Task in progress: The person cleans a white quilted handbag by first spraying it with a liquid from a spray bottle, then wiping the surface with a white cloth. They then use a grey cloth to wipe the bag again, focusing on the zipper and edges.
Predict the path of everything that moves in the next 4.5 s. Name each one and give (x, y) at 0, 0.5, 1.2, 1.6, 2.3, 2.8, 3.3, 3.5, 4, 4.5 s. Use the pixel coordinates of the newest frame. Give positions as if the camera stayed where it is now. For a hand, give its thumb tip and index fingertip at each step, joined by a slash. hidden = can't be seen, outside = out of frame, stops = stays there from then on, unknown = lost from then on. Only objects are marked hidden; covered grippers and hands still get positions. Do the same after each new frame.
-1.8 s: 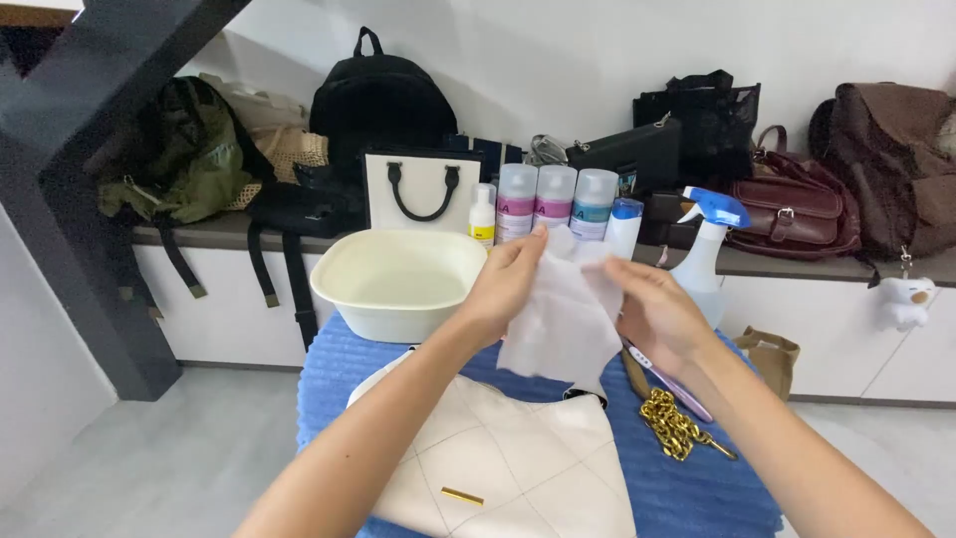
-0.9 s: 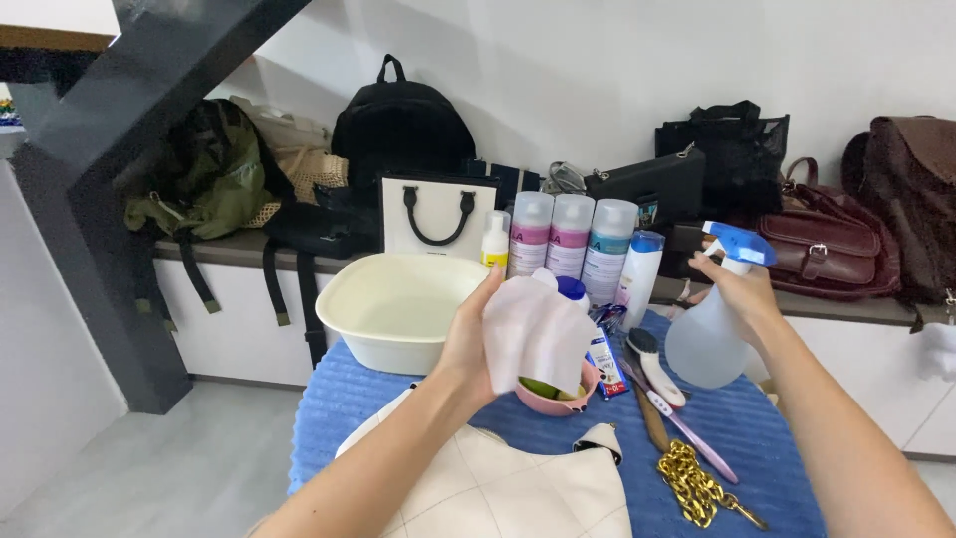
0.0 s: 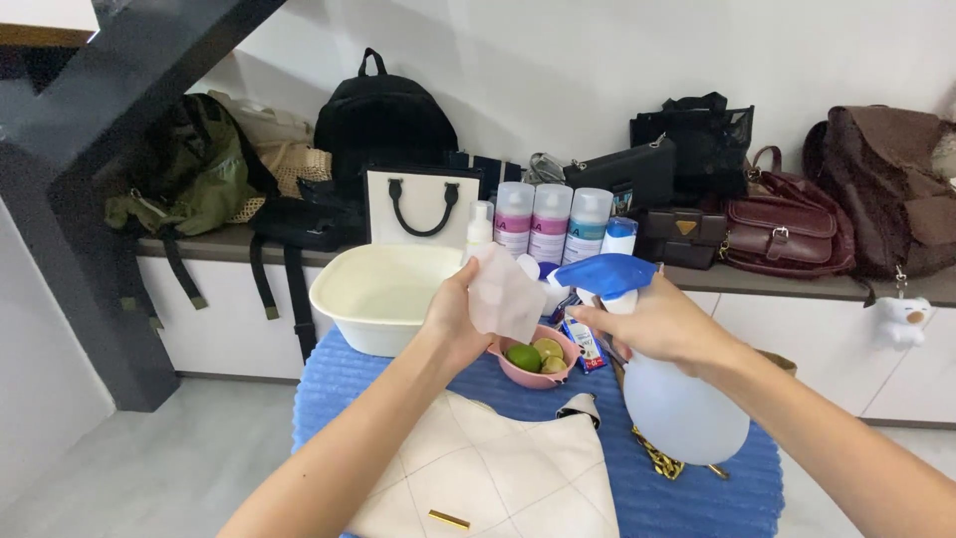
white wipe cloth: (505, 294) (518, 326) (463, 343) (460, 356) (523, 464) (516, 444) (534, 425) (550, 398) (630, 428) (571, 338)
spray bottle with blue trigger: (665, 374) (665, 377) (682, 413) (728, 336) (745, 346) (753, 358) stops
left hand: (477, 256)/(509, 265) (497, 276)/(519, 288) (464, 276)/(493, 293) (458, 287)/(486, 301) (540, 470)/(540, 473) (513, 450)/(524, 421) (523, 390)/(570, 369) (519, 423)/(534, 357) (628, 437)/(604, 355) (569, 355)/(556, 287)
right hand: (575, 311)/(590, 313) (577, 321)/(584, 317) (593, 323)/(606, 355) (693, 250)/(709, 269) (737, 315)/(801, 305) (580, 412)/(599, 455) (573, 356)/(535, 369) (582, 337)/(535, 341) (615, 339)/(555, 333) (619, 348)/(553, 340)

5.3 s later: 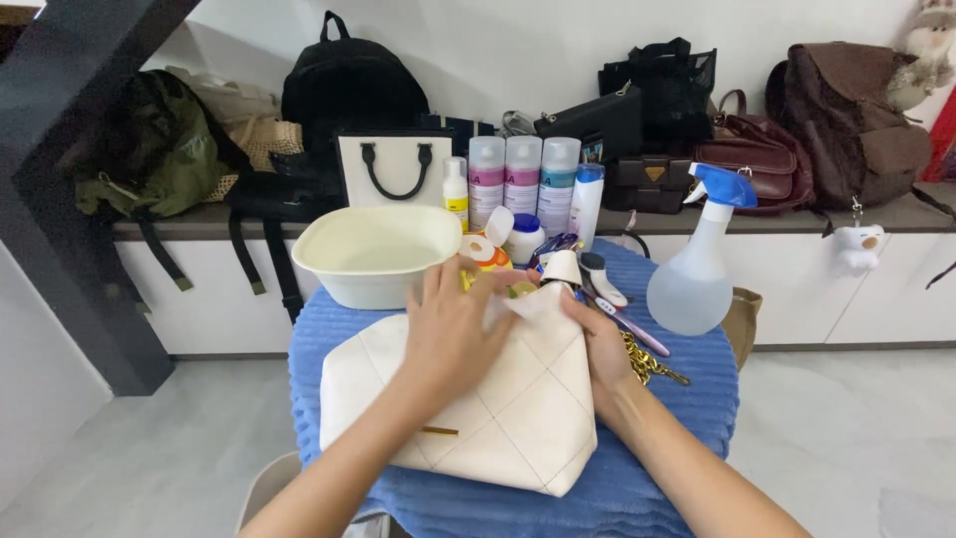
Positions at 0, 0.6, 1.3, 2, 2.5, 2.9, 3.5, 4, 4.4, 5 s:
white wipe cloth: (520, 311) (532, 382) (498, 363) (532, 394) (545, 338) (545, 321) (544, 314) (555, 398) (550, 451) (549, 424)
white quilted handbag: (466, 392) (459, 393) (468, 392) (455, 394) (466, 396) (459, 385) (458, 385) (455, 392) (449, 396) (446, 396)
left hand: (527, 324)/(512, 284) (575, 317)/(562, 333) (495, 315)/(488, 293) (552, 289)/(562, 317) (524, 329)/(536, 292) (587, 413)/(587, 341) (574, 406)/(579, 332) (556, 502)/(579, 434) outside/(575, 510) (547, 517)/(569, 442)
right hand: (554, 286)/(523, 287) (553, 289)/(518, 295) (552, 287)/(527, 288) (555, 291)/(530, 296) (560, 285)/(533, 293) (573, 281)/(521, 289) (598, 271)/(522, 281) (555, 290)/(515, 278) (543, 298)/(504, 311) (544, 296)/(509, 308)

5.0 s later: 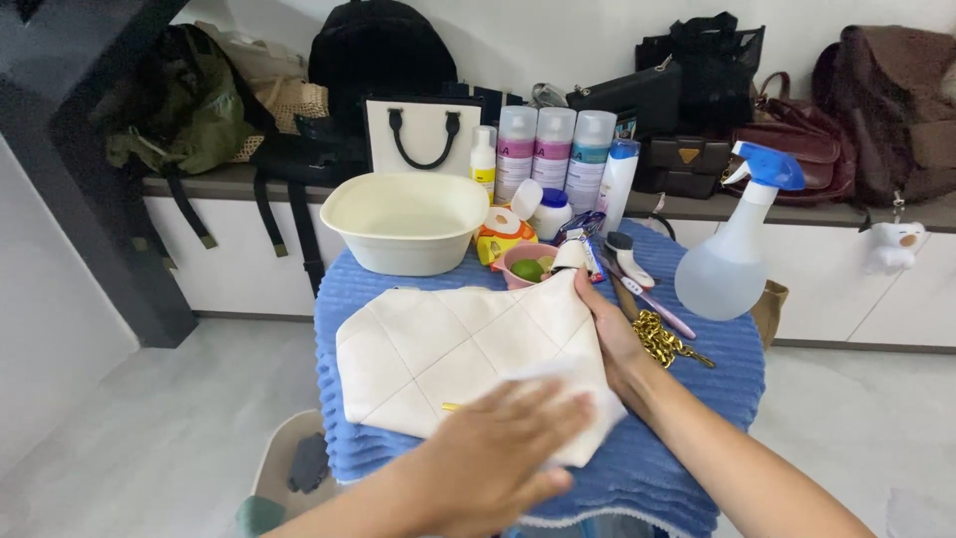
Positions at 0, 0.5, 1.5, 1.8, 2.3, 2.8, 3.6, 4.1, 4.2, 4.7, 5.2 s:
white wipe cloth: (575, 392) (567, 373) (522, 319) (407, 293) (386, 283) (475, 357) (399, 286) (368, 274) (354, 285) (379, 299) (425, 418)
white quilted handbag: (472, 359) (474, 359) (463, 376) (470, 374) (471, 374) (467, 383) (468, 370) stops
left hand: (570, 480)/(593, 411) (580, 473)/(590, 395) (577, 408)/(552, 334) (468, 341)/(428, 305) (446, 311)/(413, 287) (509, 435)/(500, 370) (410, 296)/(387, 282) (388, 264)/(368, 277) (364, 251)/(359, 261) (354, 211)/(399, 240) (298, 323)/(326, 311)
right hand: (574, 268)/(536, 279) (579, 267)/(538, 277) (554, 286)/(518, 291) (552, 283)/(520, 276) (545, 287)/(519, 297) (544, 292)/(504, 309) (546, 274)/(521, 297) (565, 279)/(578, 278) (579, 277)/(624, 246) (347, 269)/(374, 253) (454, 463)/(411, 381)

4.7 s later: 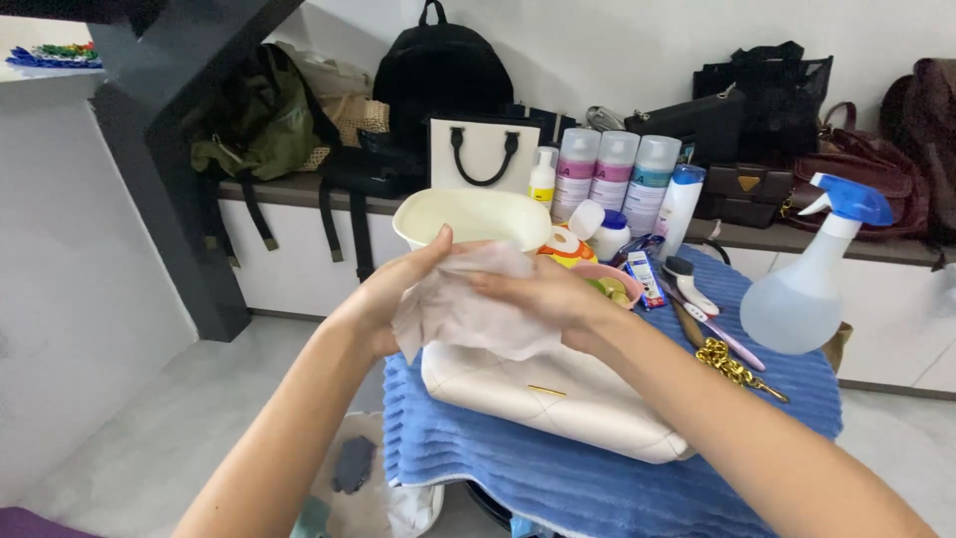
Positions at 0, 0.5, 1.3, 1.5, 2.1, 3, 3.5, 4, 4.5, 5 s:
white wipe cloth: (471, 306) (503, 425) (445, 451) (415, 389) (450, 385) (498, 379) (561, 374) (503, 399) (507, 420) (628, 367)
white quilted handbag: (553, 392) (553, 392) (541, 398) (547, 387) (533, 389) (527, 397) (531, 403) stops
left hand: (462, 223)/(490, 252) (391, 325)/(411, 315) (422, 366)/(437, 388) (401, 347)/(417, 372) (406, 364)/(423, 374) (412, 360)/(394, 391) (416, 363)/(402, 396) (414, 363)/(401, 395) (413, 367)/(396, 396) (411, 367)/(402, 400)
right hand: (446, 276)/(461, 262) (531, 472)/(490, 388) (428, 535)/(410, 421) (390, 453)/(389, 385) (429, 375)/(404, 362) (500, 426)/(492, 381) (561, 435)/(557, 390) (510, 445)/(494, 396) (518, 476)/(493, 423) (628, 425)/(627, 379)

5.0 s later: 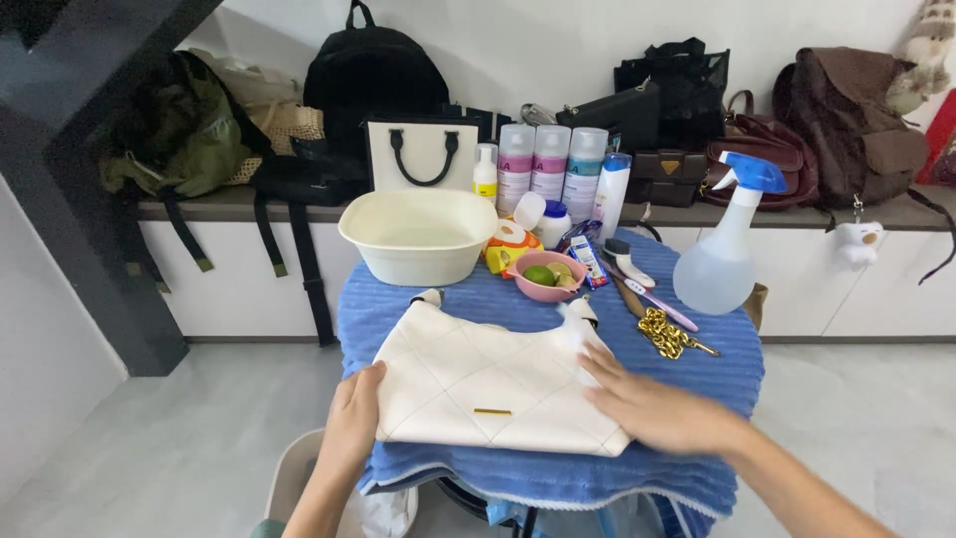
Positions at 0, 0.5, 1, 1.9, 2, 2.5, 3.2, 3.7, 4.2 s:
white wipe cloth: (580, 338) (579, 330) (584, 325) (640, 289) (623, 295) (603, 328) (639, 272) (632, 300) (606, 339)
white quilted handbag: (496, 383) (498, 381) (501, 379) (523, 368) (521, 378) (514, 395) (513, 323) (510, 266) (517, 302)
left hand: (375, 365)/(370, 398) (375, 369)/(372, 401) (374, 368)/(364, 406) (398, 357)/(405, 410) (414, 383)/(407, 428) (572, 335)/(557, 300) (544, 186)/(525, 193) (497, 146)/(489, 144) (544, 194)/(525, 204)
right hand: (584, 390)/(580, 350) (585, 354)/(584, 313) (579, 347)/(582, 318) (630, 289)/(609, 276) (614, 307)/(597, 286) (594, 338)/(587, 305) (613, 275)/(607, 243) (578, 306)/(615, 266) (573, 337)/(600, 299)

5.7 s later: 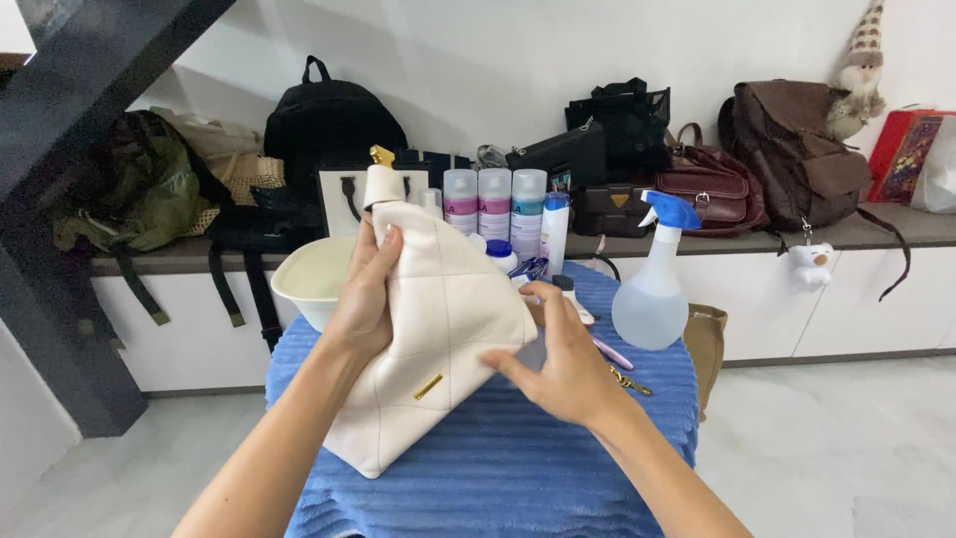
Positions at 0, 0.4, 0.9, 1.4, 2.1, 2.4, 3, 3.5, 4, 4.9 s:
white wipe cloth: (526, 356) (558, 364) (661, 324) (480, 206) (426, 238) (499, 270) (533, 434) (435, 462) (517, 405) (453, 431)
white quilted handbag: (430, 329) (460, 350) (547, 306) (440, 345) (379, 337) (442, 366) (471, 418) (468, 428) stops
left hand: (391, 224)/(398, 215) (457, 245)/(453, 241) (493, 175)/(494, 175) (432, 236)/(433, 206) (309, 266)/(321, 250) (354, 331)/(361, 311) (401, 477)/(403, 425) (401, 506)/(390, 443) stops
right hand: (482, 357)/(519, 288) (504, 374)/(559, 345) (668, 299)/(668, 288) (463, 292)/(448, 220) (429, 305)/(396, 261) (486, 299)/(487, 256) (441, 521)/(473, 441) outside/(379, 482) (522, 437)/(516, 400) outside/(460, 447)

